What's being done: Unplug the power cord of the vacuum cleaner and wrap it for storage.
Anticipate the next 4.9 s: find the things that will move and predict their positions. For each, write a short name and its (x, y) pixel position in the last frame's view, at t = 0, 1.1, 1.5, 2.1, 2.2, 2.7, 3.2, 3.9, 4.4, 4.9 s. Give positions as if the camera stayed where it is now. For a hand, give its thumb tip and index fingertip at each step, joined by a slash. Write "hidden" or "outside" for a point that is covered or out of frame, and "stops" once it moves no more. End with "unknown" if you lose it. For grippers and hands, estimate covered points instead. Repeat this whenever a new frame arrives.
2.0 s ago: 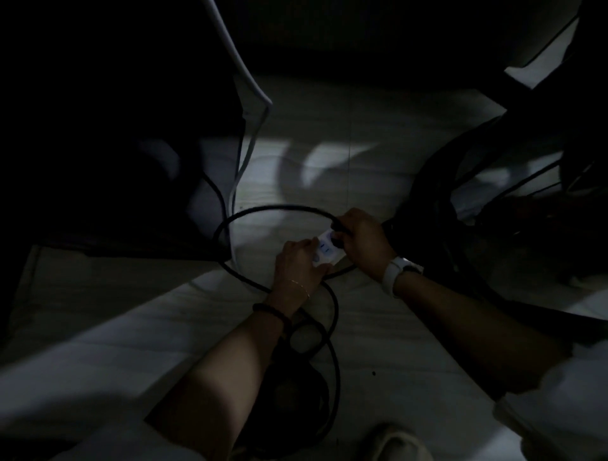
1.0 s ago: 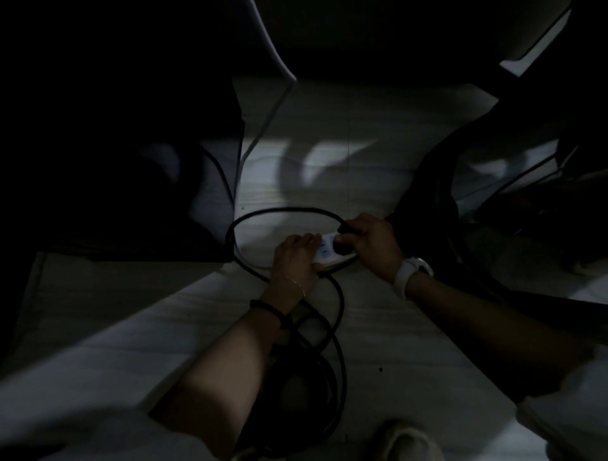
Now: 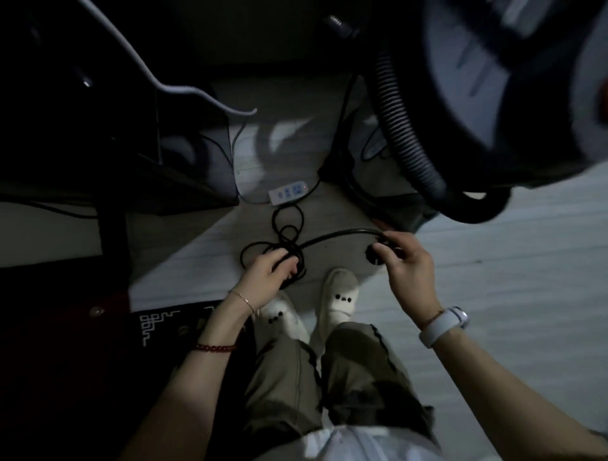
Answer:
black power cord: (293, 245) outside hidden hidden hidden outside outside outside outside (524, 167)
left hand: (295, 256)/(297, 272) outside unknown
right hand: (375, 241)/(375, 233) outside unknown

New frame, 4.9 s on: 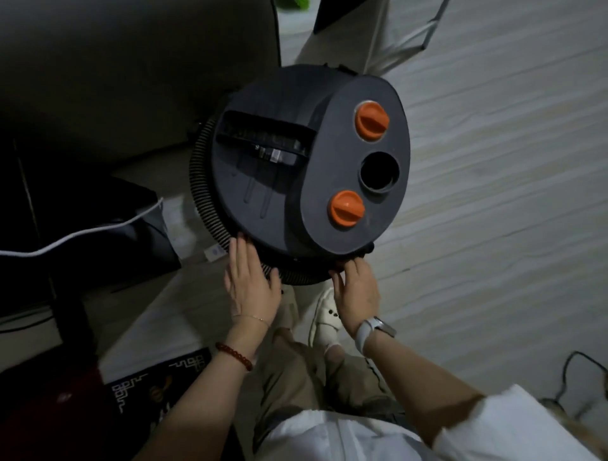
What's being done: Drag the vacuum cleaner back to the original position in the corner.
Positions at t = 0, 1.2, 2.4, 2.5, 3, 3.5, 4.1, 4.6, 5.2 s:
gray vacuum cleaner with orange knobs: (299, 171) (300, 167) (584, 272) outside outside outside outside outside outside
left hand: (272, 269)/(248, 239) (273, 144)/(270, 102) outside/(603, 243) outside outside outside outside outside outside
right hand: (336, 270)/(336, 268) (286, 212)/(304, 163) outside outside outside outside outside outside outside

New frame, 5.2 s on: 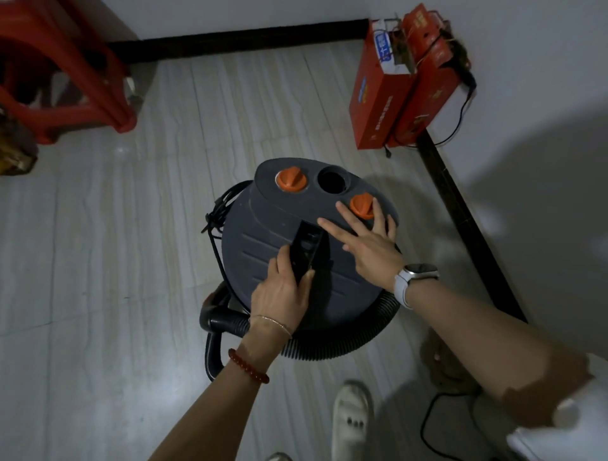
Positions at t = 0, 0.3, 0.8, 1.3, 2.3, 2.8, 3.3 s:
gray vacuum cleaner with orange knobs: (310, 252) (339, 185) (319, 87) (270, 13) outside outside outside
left hand: (310, 267)/(285, 241) (350, 194)/(325, 181) (311, 87)/(297, 78) (264, 13)/(251, 6) outside outside outside
right hand: (357, 243)/(321, 212) (380, 173)/(351, 145) (348, 90)/(329, 54) (298, 14)/outside outside outside outside

